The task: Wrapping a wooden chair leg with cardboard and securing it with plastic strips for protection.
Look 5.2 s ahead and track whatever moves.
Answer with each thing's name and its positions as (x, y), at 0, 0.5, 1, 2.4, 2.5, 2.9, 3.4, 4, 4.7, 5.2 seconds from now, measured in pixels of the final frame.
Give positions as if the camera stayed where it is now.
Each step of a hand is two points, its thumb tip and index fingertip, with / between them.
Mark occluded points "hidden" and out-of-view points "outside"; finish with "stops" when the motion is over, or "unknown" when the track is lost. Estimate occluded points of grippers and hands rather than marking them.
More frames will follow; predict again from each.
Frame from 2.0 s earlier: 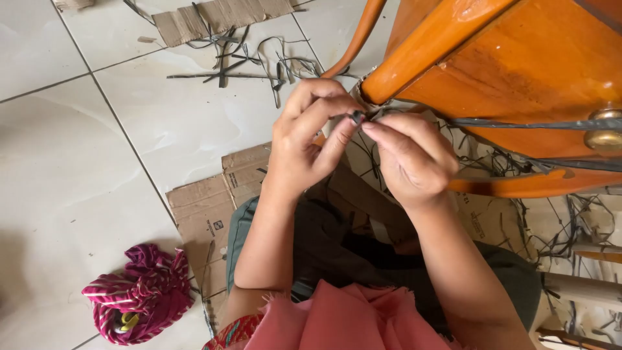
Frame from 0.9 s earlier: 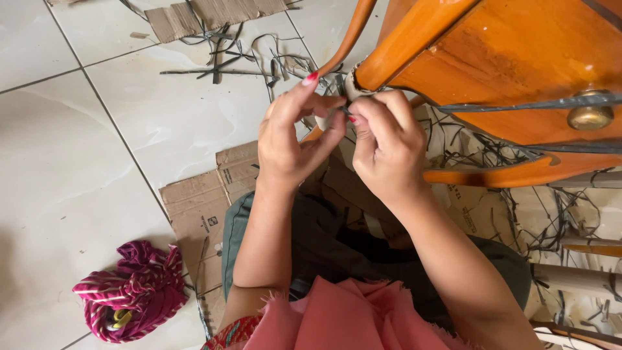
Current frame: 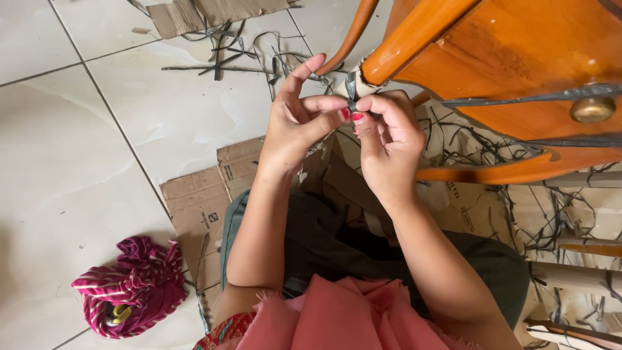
thin gray plastic strip: hidden hidden hidden hidden hidden hidden (378, 133) (348, 132) (347, 127) (346, 132)
beige cardboard wrapping strip: (354, 87) (354, 87) (354, 87) (323, 131) (323, 132) (323, 130) (324, 126) (320, 119) (323, 118) (325, 116)
left hand: (343, 114)/(322, 59) (349, 113)/(309, 81) (337, 94)/(301, 98) (302, 138)/(301, 129) (305, 138)/(301, 127) (301, 139)/(304, 122) (304, 135)/(309, 120) (292, 113)/(305, 111) (321, 110)/(322, 100) (304, 121)/(317, 100)
right hand: (362, 110)/(357, 108) (362, 105)/(362, 107) (378, 96)/(372, 105) (358, 192)/(360, 191) (364, 180)/(368, 175) (356, 170)/(356, 178) (370, 141)/(357, 146) (336, 126)/(340, 108) (335, 122)/(340, 111) (336, 123)/(331, 130)

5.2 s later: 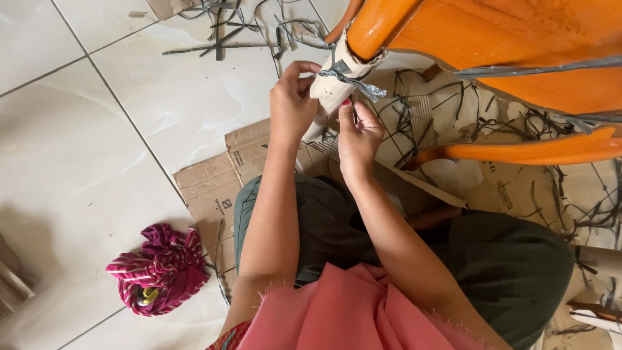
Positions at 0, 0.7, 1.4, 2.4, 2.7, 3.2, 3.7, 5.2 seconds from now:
thin gray plastic strip: (354, 112) (359, 118) (340, 122) (366, 106) (391, 89) (306, 85) (307, 73) (338, 118)
beige cardboard wrapping strip: (328, 95) (331, 98) (330, 96) (334, 91) (335, 94) (337, 95) (340, 87) (340, 88)
left hand: (306, 102)/(318, 77) (323, 77)/(333, 71) (303, 87)/(337, 76) (334, 71)/(352, 91) (335, 75)/(351, 85) (338, 80)/(344, 73) (322, 80)/(315, 77) (330, 97)/(323, 91)
right hand: (341, 102)/(336, 110) (340, 109)/(341, 108) (318, 120)/(339, 102) (345, 112)/(356, 118) (403, 94)/(391, 87) (354, 107)/(352, 87) (326, 89)/(329, 79) (320, 114)/(319, 81)

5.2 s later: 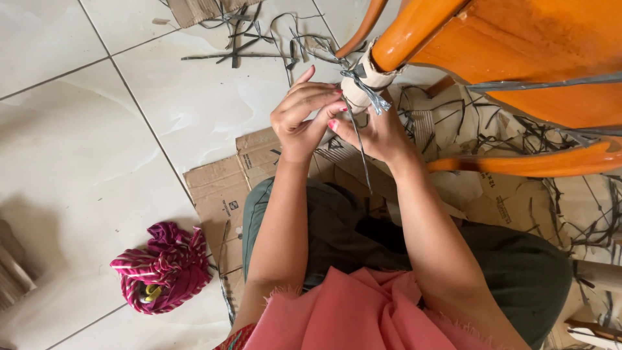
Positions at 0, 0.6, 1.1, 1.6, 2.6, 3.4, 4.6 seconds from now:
thin gray plastic strip: (353, 122) (338, 106) (373, 122) (377, 115) (346, 134) (337, 133) (349, 131)
left hand: (347, 102)/(341, 96) (344, 108)/(342, 103) (357, 112)/(357, 119) (356, 114)/(365, 118) (350, 120)/(356, 127) (351, 119)/(353, 127) (360, 115)/(361, 126)
right hand: (335, 119)/(336, 88) (337, 118)/(339, 89) (367, 112)/(356, 72) (372, 129)/(361, 133) (351, 120)/(353, 119) (361, 123)/(363, 118) (366, 126)/(369, 109)

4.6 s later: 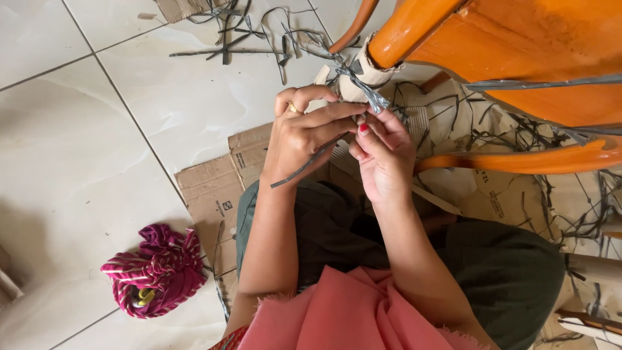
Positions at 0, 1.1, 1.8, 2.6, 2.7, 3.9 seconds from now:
thin gray plastic strip: (345, 132) (342, 123) (347, 126) (335, 113) (336, 112) (335, 104)
left hand: (356, 117)/(358, 128) (355, 118)/(358, 122) (350, 126)/(349, 130) (329, 99)/(326, 107) (325, 98)/(320, 104) (335, 106)/(332, 105)
right hand: (362, 127)/(365, 109) (361, 122)/(363, 112) (376, 125)/(381, 127) (363, 166)/(364, 183) (362, 165)/(362, 181) (355, 104)/(368, 128)

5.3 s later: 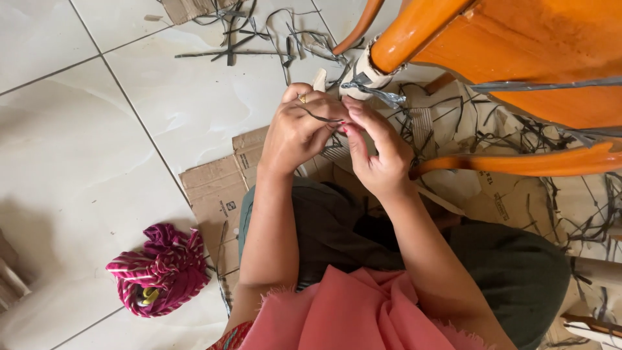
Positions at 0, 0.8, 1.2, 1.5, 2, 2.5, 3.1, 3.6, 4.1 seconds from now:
thin gray plastic strip: (335, 121) (339, 110) (339, 113) (341, 112) (343, 109) stops
beige cardboard wrapping strip: (358, 86) (358, 86) (358, 86) (358, 86) (358, 86) (358, 86) (339, 102) (346, 103) (348, 103)
left hand: (348, 115)/(345, 123) (341, 103)/(344, 106) (340, 116)/(328, 97) (341, 114)/(327, 85) (314, 106)/(285, 89) (311, 111)/(315, 78) (319, 96)/(319, 93) (336, 97)/(340, 76) (340, 90)/(342, 110)
right hand: (351, 125)/(353, 106) (351, 117)/(346, 113) (347, 113)/(345, 114) (345, 118)/(346, 117) (368, 115)/(368, 115) (371, 124)/(393, 100) (336, 129)/(355, 113) (334, 125)/(347, 109) (330, 118)/(352, 120)

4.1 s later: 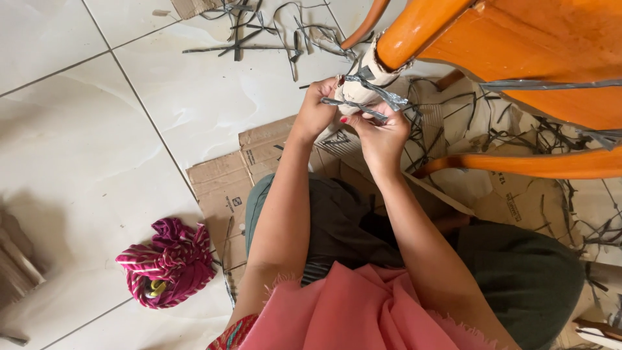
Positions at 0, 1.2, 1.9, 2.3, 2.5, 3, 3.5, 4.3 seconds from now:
left hand: (348, 82)/(350, 103) (345, 140)/(343, 117) (337, 136)/(342, 124) (327, 122)/(341, 91) (346, 108)/(352, 105) (345, 81)/(351, 80) (332, 95)/(340, 89) (376, 131)/(365, 103)
right hand: (337, 111)/(359, 114) (338, 112)/(355, 115) (360, 115)/(371, 106) (340, 129)/(352, 117) (339, 134)/(354, 117) (335, 121)/(349, 108) (340, 117)/(343, 110) (362, 119)/(355, 129)

